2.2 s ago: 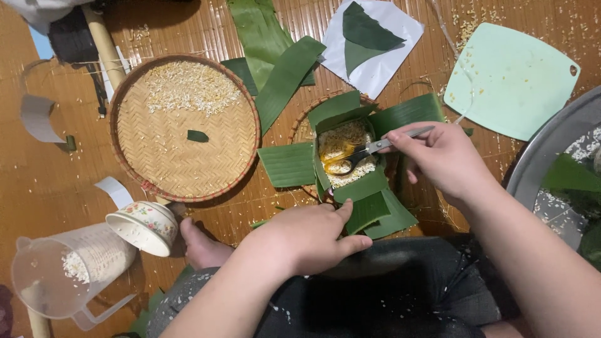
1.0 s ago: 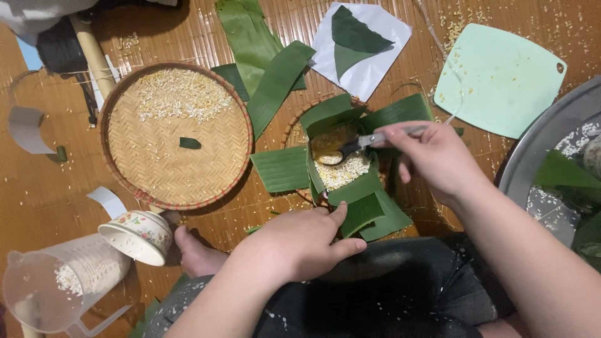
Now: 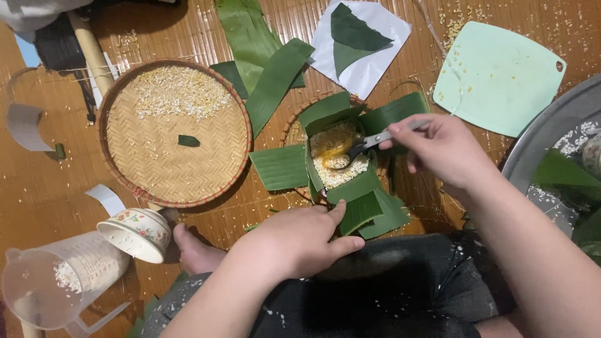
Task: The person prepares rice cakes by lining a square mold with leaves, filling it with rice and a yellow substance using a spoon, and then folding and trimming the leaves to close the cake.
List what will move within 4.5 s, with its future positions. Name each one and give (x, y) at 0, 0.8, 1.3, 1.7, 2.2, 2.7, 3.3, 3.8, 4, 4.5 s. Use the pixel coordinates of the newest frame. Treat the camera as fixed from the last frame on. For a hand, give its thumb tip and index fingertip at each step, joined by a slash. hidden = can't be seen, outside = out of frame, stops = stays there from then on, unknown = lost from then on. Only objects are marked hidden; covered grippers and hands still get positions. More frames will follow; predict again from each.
right hand: (394, 131)/(388, 139) (388, 133)/(382, 141) (388, 133)/(381, 142) (386, 136)/(379, 141) (389, 132)/(380, 141) (389, 132)/(380, 138) (386, 134)/(378, 144) (388, 135)/(380, 145) (387, 135)/(380, 145) (389, 141)/(382, 150)

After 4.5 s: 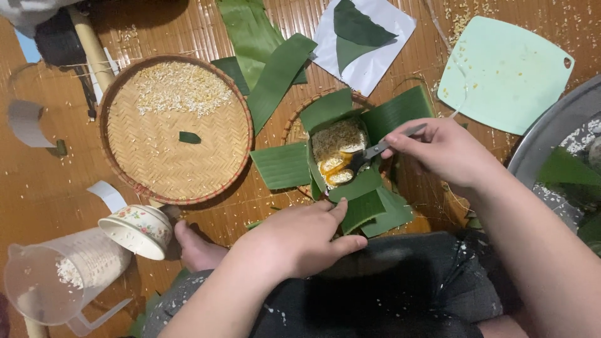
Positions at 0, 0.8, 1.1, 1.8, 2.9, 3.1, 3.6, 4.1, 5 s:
scissors with orange and black handles: (367, 154) (382, 149) (427, 111) (442, 169) (475, 196) stops
square mold lined with green leaves and filled with rice: (342, 153) (342, 153) (343, 160) (347, 154) (353, 141) (356, 141) (358, 139) (357, 138) (352, 135)
left hand: (360, 239)/(336, 202) (362, 241)/(338, 204) (355, 233)/(337, 203) (341, 181)/(332, 168) (352, 178)/(336, 158) (356, 177)/(337, 155) (342, 157)/(336, 136) (350, 163)/(337, 127) (346, 157)/(341, 127)
right hand: (392, 139)/(385, 149) (408, 135)/(404, 145) (482, 92)/(462, 99) (446, 140)/(471, 116) (392, 163)/(389, 157) (387, 164)/(386, 158) (378, 174)/(379, 149) (376, 181)/(373, 137) (373, 163)/(375, 138)

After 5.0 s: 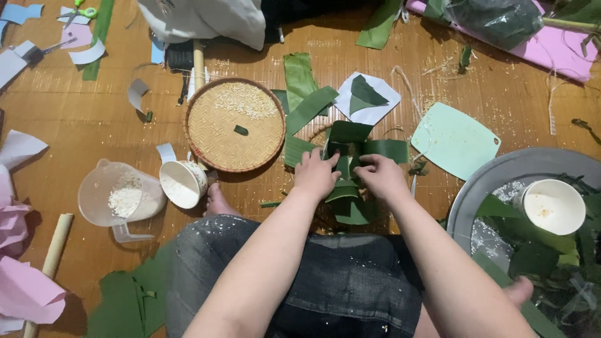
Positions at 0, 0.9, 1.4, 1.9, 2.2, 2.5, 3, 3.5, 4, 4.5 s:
left hand: (339, 172)/(339, 155) (340, 171)/(336, 147) (342, 172)/(339, 140) (342, 173)/(339, 148) (341, 173)/(338, 155) (340, 174)/(338, 158) (340, 171)/(338, 155) (336, 141)/(333, 154) (354, 179)/(339, 155) (340, 179)/(337, 165)
right hand: (356, 173)/(359, 163) (356, 178)/(352, 164) (356, 178)/(351, 161) (358, 179)/(360, 149) (357, 179)/(355, 158) (355, 179)/(352, 162) (343, 189)/(352, 160) (352, 186)/(352, 161) (359, 177)/(350, 161) (357, 179)/(348, 170)

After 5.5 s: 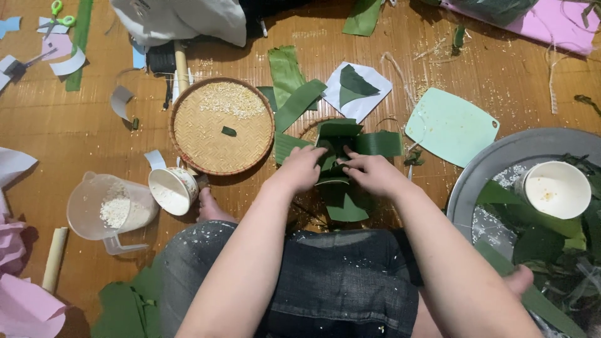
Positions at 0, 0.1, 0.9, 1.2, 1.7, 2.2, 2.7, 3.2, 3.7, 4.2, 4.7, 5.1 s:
left hand: (316, 166)/(324, 150) (323, 165)/(327, 153) (327, 162)/(329, 152) (334, 161)/(331, 156) (327, 164)/(329, 165) (329, 165)/(330, 161) (331, 167)/(331, 161) (331, 167)/(332, 161) (336, 169)/(332, 159) (332, 161)/(329, 162) (334, 160)/(330, 155) (332, 160)/(327, 150)
right hand: (349, 171)/(341, 167) (348, 172)/(339, 167) (344, 172)/(343, 171) (346, 165)/(345, 166) (348, 168)/(349, 161) (352, 165)/(350, 161) (354, 170)/(354, 156) (344, 172)/(346, 164) (353, 161)/(352, 163) (353, 160)/(354, 162) (366, 143)/(375, 132) (374, 142)/(398, 129)

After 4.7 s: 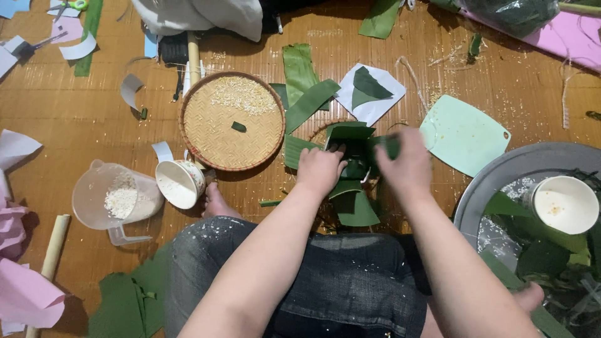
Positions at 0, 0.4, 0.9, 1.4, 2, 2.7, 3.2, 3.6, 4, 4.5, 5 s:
scissors with orange and black handles: (424, 189) (424, 189) (424, 189) (424, 189) (424, 189) (424, 189) (424, 189) (424, 189) (428, 200) (431, 209) (443, 225)
left hand: (345, 162)/(341, 157) (343, 163)/(338, 152) (342, 166)/(333, 158) (339, 166)/(333, 140) (322, 150)/(317, 143) (334, 171)/(325, 159) (331, 166)/(323, 162) (333, 170)/(324, 169) (328, 170)/(322, 177) (330, 168)/(335, 184) (329, 172)/(327, 174)
right hand: (380, 148)/(390, 137) (388, 147)/(412, 135) (353, 175)/(349, 156) (341, 179)/(338, 162) (334, 186)/(334, 160) (341, 176)/(343, 171) (339, 182)/(338, 174) (330, 185)/(339, 171) (403, 176)/(408, 177) (429, 215)/(430, 211) (432, 221)/(438, 216)

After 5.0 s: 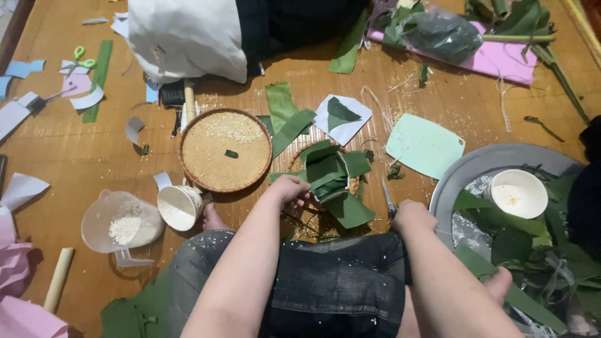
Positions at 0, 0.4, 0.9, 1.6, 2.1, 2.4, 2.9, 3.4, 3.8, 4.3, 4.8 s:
scissors with orange and black handles: (391, 205) (381, 188) (311, 206) (304, 212) (309, 207) (311, 206) (311, 208) (311, 209) (311, 208) (317, 214) (404, 223)
left hand: (307, 187)/(306, 189) (307, 188)/(303, 189) (307, 186)/(304, 191) (310, 189)/(307, 195) (311, 190)/(306, 195) (311, 188)/(305, 190) (307, 185)/(307, 192) (309, 188)/(309, 195) (309, 192)/(306, 195) (298, 205)/(299, 210) (317, 185)/(316, 174)
right hand: (401, 221)/(407, 217) (387, 203)/(402, 209) (326, 207)/(343, 229) (314, 207)/(334, 238) (316, 203)/(330, 226) (317, 203)/(329, 225) (314, 206)/(328, 226) (314, 207)/(329, 225) (313, 209)/(326, 225) (323, 223)/(340, 233) (422, 235)/(427, 234)

